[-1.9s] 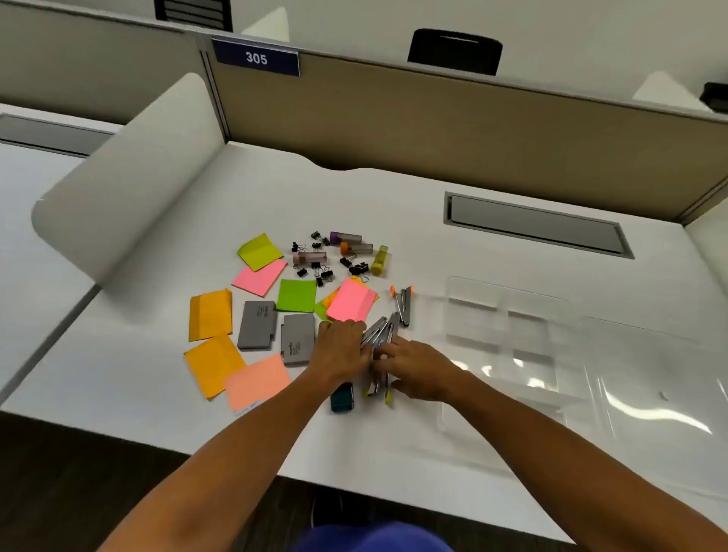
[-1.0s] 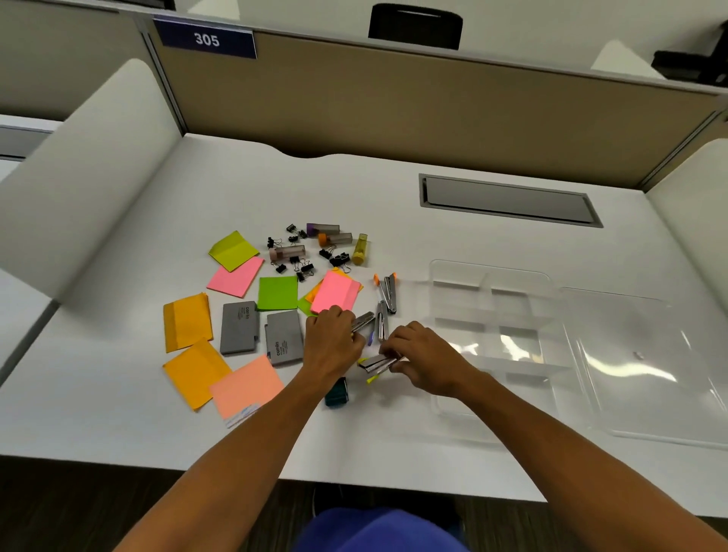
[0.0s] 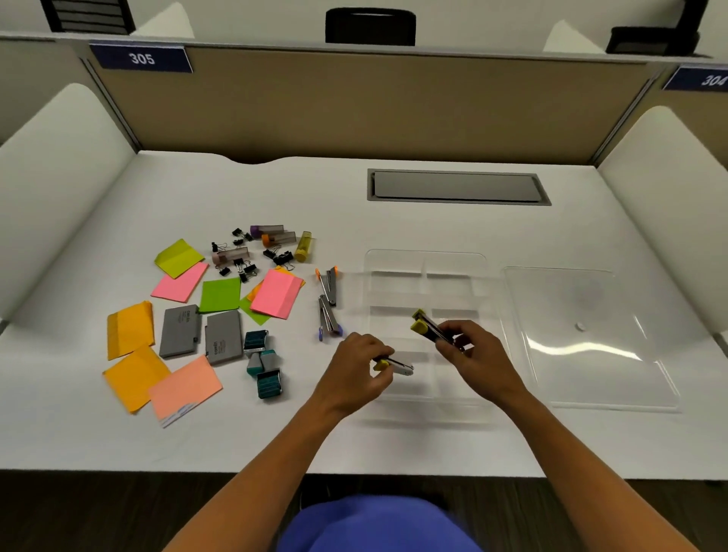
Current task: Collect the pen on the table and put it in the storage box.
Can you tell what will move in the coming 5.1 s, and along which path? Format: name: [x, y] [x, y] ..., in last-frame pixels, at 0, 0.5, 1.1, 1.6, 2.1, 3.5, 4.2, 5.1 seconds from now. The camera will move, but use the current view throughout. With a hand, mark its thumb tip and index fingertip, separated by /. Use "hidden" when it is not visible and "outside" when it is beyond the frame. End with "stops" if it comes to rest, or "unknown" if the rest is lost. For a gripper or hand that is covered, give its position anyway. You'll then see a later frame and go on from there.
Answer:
yellow-tipped metal stapler: [433, 330] [432, 341] [405, 354] [392, 359] stops
yellow-tipped metal stapler: [394, 365] [410, 379] [401, 387] stops
orange-tipped metal stapler: [328, 286] [328, 286] [328, 286] [328, 286] [328, 286] [325, 284] [324, 282] [370, 272]
left hand: [392, 365]/[395, 351] [403, 383]/[406, 359] [382, 374]/[377, 339] [382, 374]/[368, 332] [383, 373]/[369, 334] [347, 328]/[318, 303] [319, 332]/[300, 298] [344, 330]/[331, 292]
right hand: [438, 344]/[439, 330] [434, 353]/[436, 339] [411, 362]/[411, 346] [403, 362]/[402, 349] [395, 358]/[399, 352] [325, 283]/[326, 270] [324, 292]/[332, 275] [369, 280]/[370, 265]

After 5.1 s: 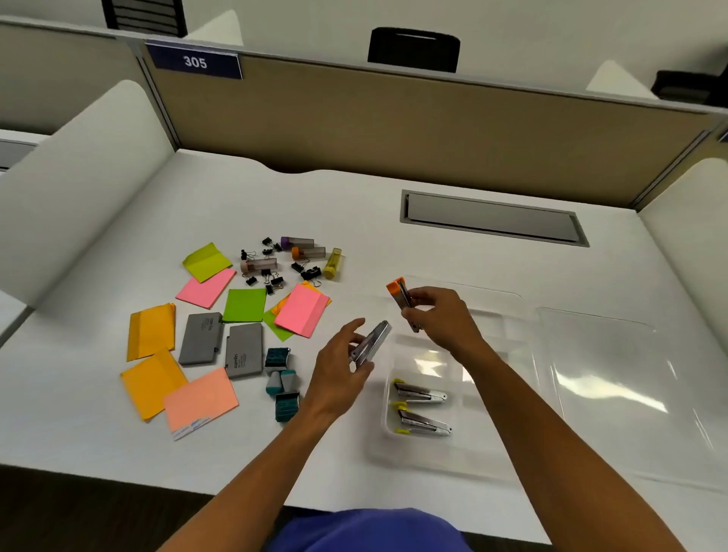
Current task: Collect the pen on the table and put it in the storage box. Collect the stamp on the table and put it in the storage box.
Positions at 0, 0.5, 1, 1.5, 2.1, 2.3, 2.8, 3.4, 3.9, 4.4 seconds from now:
purple-tipped metal stapler: [371, 344] [423, 395] [436, 405] [432, 414] [424, 416] stops
orange-tipped metal stapler: [404, 302] [447, 347] [458, 371] [446, 378] [428, 386] [420, 394] stops
left hand: [373, 361]/[363, 319] [410, 405]/[427, 364] [430, 419]/[439, 392] [421, 402]/[424, 377] [398, 395]/[405, 372] [397, 393]/[402, 373] [398, 398]/[399, 381] [382, 399]/[382, 382] [316, 398]/[311, 378] [275, 394]/[267, 364]
right hand: [403, 311]/[405, 294] [447, 358]/[449, 339] [456, 382]/[457, 361] [444, 394]/[445, 370] [436, 396]/[430, 377] [432, 400]/[422, 382] [423, 411]/[418, 390] [403, 378]/[397, 365] [348, 389]/[344, 366] [304, 392]/[302, 366]

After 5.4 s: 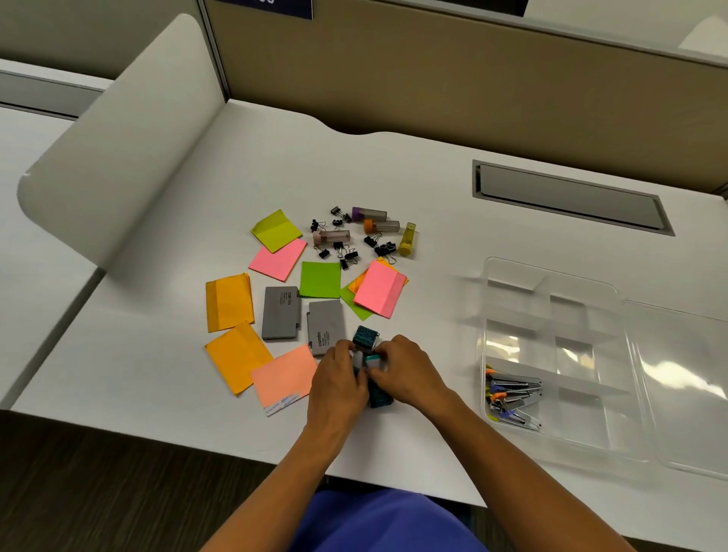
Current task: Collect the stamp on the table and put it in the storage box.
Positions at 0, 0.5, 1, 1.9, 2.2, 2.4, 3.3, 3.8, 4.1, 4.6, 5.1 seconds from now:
teal and gray stamp: [378, 389] [378, 401] [380, 395] [537, 376] [605, 392] [623, 405] [579, 426] [589, 432] stops
teal and gray stamp: [363, 343] [361, 349] [346, 347] [438, 360] [489, 363] [511, 364] [552, 384] [581, 393] [610, 409] [593, 405] [582, 398]
left hand: [364, 364]/[353, 345] [357, 355]/[346, 340] [339, 339]/[331, 325] [443, 340]/[442, 319] [505, 356]/[494, 332] [533, 368]/[517, 339] [573, 408]/[550, 372] [604, 421]/[582, 375] [621, 433]/[611, 383] [561, 407]/[551, 366] [553, 406]/[513, 356]
right hand: [369, 367]/[374, 359] [373, 370]/[380, 357] [367, 382]/[375, 368] [555, 378]/[546, 362] [613, 401]/[603, 378] [632, 413]/[622, 388] [590, 424]/[583, 410] [614, 391]/[598, 388] [628, 403]/[610, 398] [623, 405]/[615, 397] [613, 398]/[612, 391]

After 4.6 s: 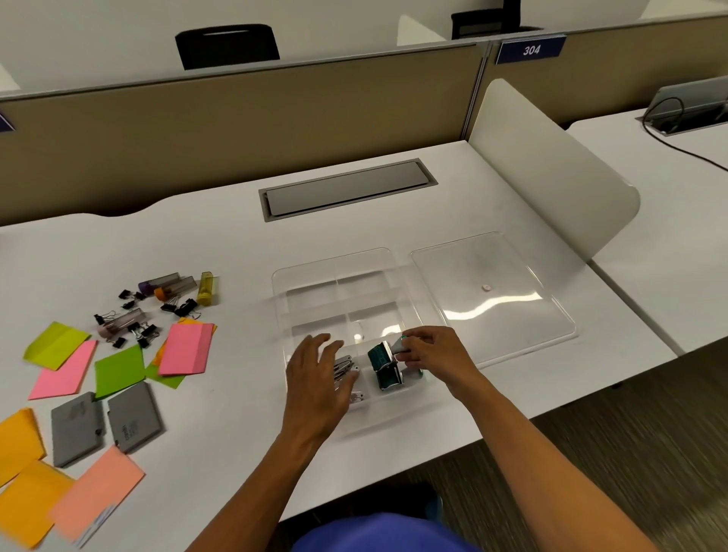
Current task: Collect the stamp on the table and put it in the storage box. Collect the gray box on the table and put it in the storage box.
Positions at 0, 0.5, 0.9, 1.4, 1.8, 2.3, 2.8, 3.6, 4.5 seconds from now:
flat gray box: [77, 428] [77, 428] [77, 428] [77, 428] [77, 428] [77, 428] [77, 428] [81, 414] [84, 413]
flat gray box: [134, 417] [134, 417] [134, 417] [134, 417] [134, 417] [134, 417] [134, 417] [120, 413] [135, 406]
left hand: [356, 371]/[338, 340] [349, 374]/[316, 346] [348, 375]/[312, 347] [339, 373]/[309, 342] [295, 379]/[264, 350] [193, 398]/[166, 375] [121, 412]/[91, 397] [99, 420]/[71, 413] [87, 424]/[40, 402]
right hand: [403, 342]/[401, 338] [403, 339]/[402, 334] [397, 356]/[396, 346] [374, 339]/[373, 331] [312, 340]/[308, 334] [224, 367]/[220, 360] [140, 409]/[142, 394] [101, 435]/[125, 385] [127, 435]/[144, 372]

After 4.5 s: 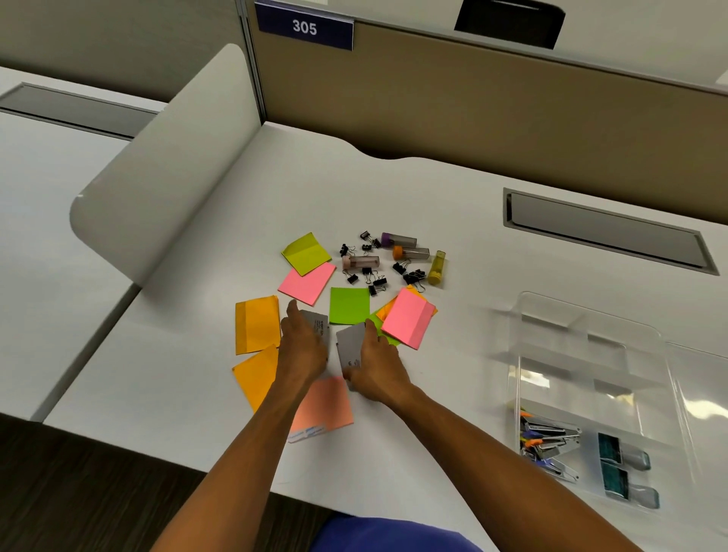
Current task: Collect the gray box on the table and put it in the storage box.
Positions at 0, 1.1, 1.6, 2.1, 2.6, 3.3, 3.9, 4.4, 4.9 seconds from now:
flat gray box: [315, 329] [428, 357] [557, 363] [629, 400] [633, 407] [606, 404] hidden hidden hidden
flat gray box: [353, 347] [489, 376] [636, 394] [713, 419] [710, 411] [646, 405] [615, 410] [622, 417] [622, 417]
left hand: [319, 342]/[294, 303] [413, 340]/[416, 330] [544, 351]/[541, 345] [617, 394]/[618, 369] [627, 404]/[619, 383] [608, 399]/[604, 380] [605, 401]/[605, 382] [591, 406]/[597, 386] [542, 395]/[544, 370]
right hand: [345, 371]/[370, 321] [499, 380]/[496, 367] [653, 402]/[651, 390] [719, 427]/outside [707, 418]/outside [645, 416]/[684, 388] [632, 421]/[638, 408] [627, 408]/[640, 389] [580, 387]/[588, 359]

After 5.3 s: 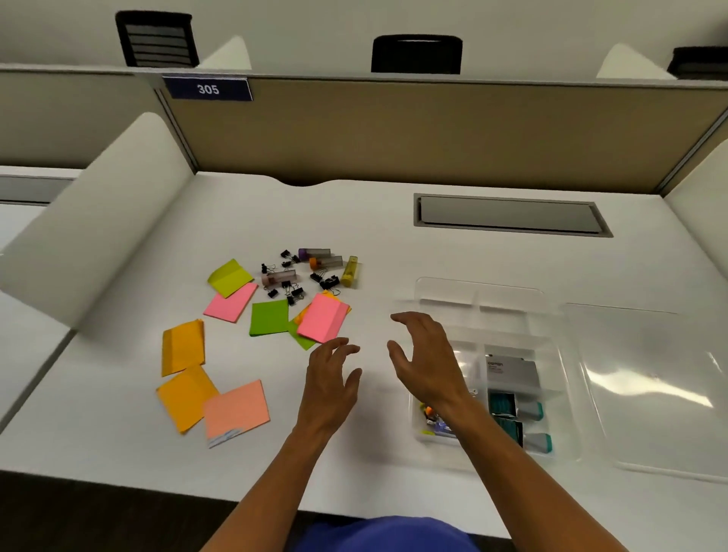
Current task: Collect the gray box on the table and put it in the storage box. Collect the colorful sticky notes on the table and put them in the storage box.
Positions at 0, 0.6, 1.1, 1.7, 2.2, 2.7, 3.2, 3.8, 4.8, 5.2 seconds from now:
peach sticky note pad: [237, 412] [237, 412] [265, 410] [266, 405] [263, 401] [263, 398] [264, 392] [279, 386] [376, 358] [379, 360]
pink and orange sticky note stack: [323, 318] [323, 318] [317, 318] [317, 320] [315, 332] [313, 341] [313, 346] [341, 339] [459, 345] [452, 347]
green sticky note pad: [300, 336] [300, 336] [300, 336] [298, 337] [293, 347] [290, 353] [283, 358] [295, 352] stops
left hand: [359, 369]/[357, 346] [283, 400]/[275, 371] [255, 420]/[251, 371] [258, 396]/[247, 376] [256, 388]/[246, 373] [252, 385]/[245, 373] [250, 380]/[244, 371] [258, 371]/[259, 360] [350, 348]/[350, 336] [355, 345]/[362, 331]
right hand: [391, 343]/[394, 317] [313, 353]/[314, 328] [315, 328]/[329, 298] [300, 336]/[326, 295] [294, 346]/[329, 307] [298, 348]/[322, 311] [304, 345]/[322, 321] [347, 327]/[349, 318] [475, 338]/[479, 326] [466, 339]/[472, 326]

